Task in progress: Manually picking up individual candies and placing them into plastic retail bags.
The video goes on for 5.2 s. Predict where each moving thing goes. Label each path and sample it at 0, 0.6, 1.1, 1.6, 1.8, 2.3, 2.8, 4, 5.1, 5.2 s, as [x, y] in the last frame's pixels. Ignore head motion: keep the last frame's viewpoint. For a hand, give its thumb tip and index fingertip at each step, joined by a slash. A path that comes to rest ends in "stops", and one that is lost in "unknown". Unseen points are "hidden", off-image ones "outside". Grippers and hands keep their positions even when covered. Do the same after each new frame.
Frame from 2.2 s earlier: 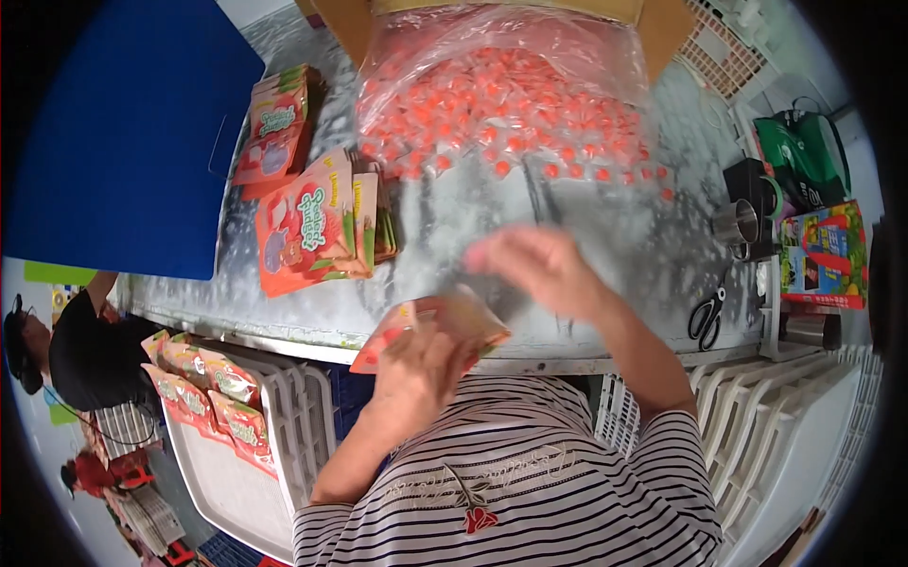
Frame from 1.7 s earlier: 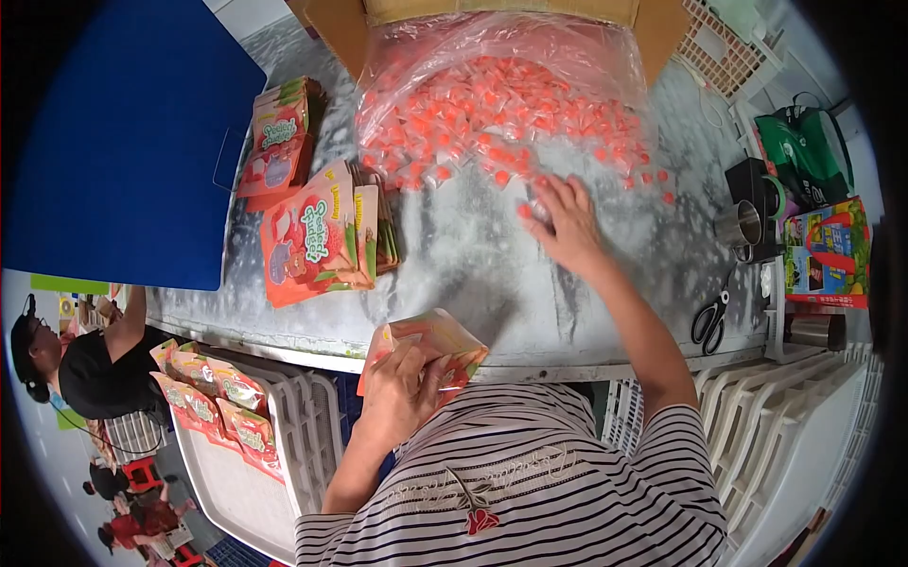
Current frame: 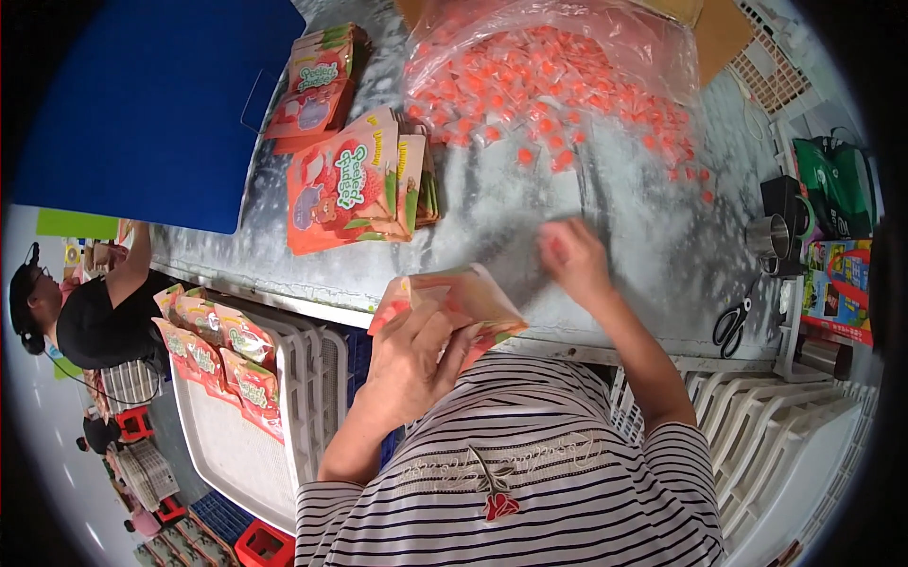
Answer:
red candy pouch: [448, 312] [445, 292] [450, 288] [422, 328] [392, 318] [321, 329] [281, 345] [262, 338] [201, 367] [194, 372]
handful of wrapped red candies: [553, 249] [496, 250] hidden hidden hidden hidden hidden hidden hidden hidden
left hand: [467, 329]/[461, 322] [500, 310]/[500, 295] [490, 315]/[490, 291] [406, 309]/[446, 299] [396, 328]/[412, 279] [314, 320]/[345, 288] [247, 325]/[272, 312] [265, 317]/[235, 305] [218, 358]/[203, 370] [207, 357]/[190, 368]
right hand: [546, 245]/[544, 230] [509, 251]/[493, 227] [529, 310]/[512, 290] [502, 325]/[475, 295] [468, 366]/[423, 323] [385, 326]/[361, 304] [315, 267]/[313, 259] [282, 272]/[285, 272] [423, 315]/[422, 312] [430, 315]/[430, 312]

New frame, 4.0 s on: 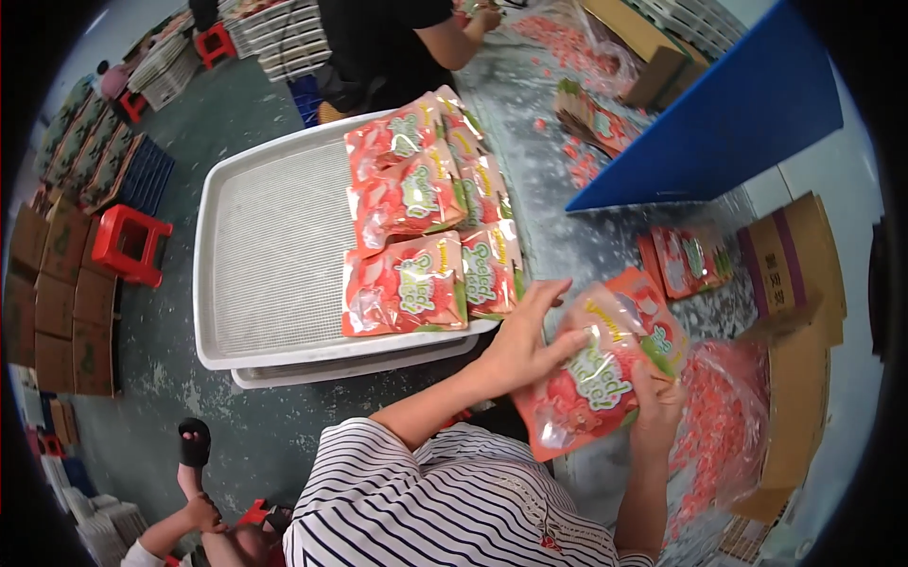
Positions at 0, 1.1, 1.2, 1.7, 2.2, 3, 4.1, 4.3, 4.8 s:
red candy pouch: [589, 371] [380, 168] [381, 166] [404, 175] stops
red candy pouch: [650, 305] [650, 305] [650, 305] [636, 327] [635, 389] [587, 468] [603, 472] stops
left hand: [584, 348]/[569, 291] [400, 192]/[368, 166] [407, 183]/[377, 154] [625, 386]/[643, 352] [603, 442]/[610, 435] [577, 481]/[609, 473] [598, 483]/[612, 480] [600, 485]/[611, 483] [594, 483]/[604, 479]
right hand: [635, 368]/[627, 361] [563, 435]/[556, 427] [562, 439]/[556, 432] [568, 461]/[560, 452] [620, 458]/[605, 452] [593, 474]/[585, 482] [666, 480]/[684, 477] [675, 500]/[687, 503] [654, 518]/[663, 515]

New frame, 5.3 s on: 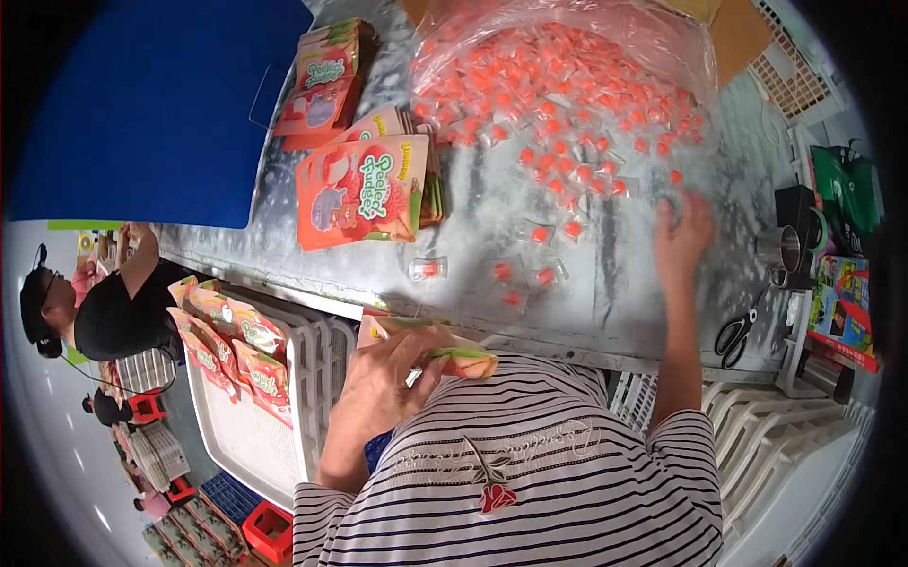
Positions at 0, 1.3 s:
handful of wrapped red candies: [516, 281] [480, 272]
right hand: [662, 209]/[678, 196] [471, 286]/[463, 264]

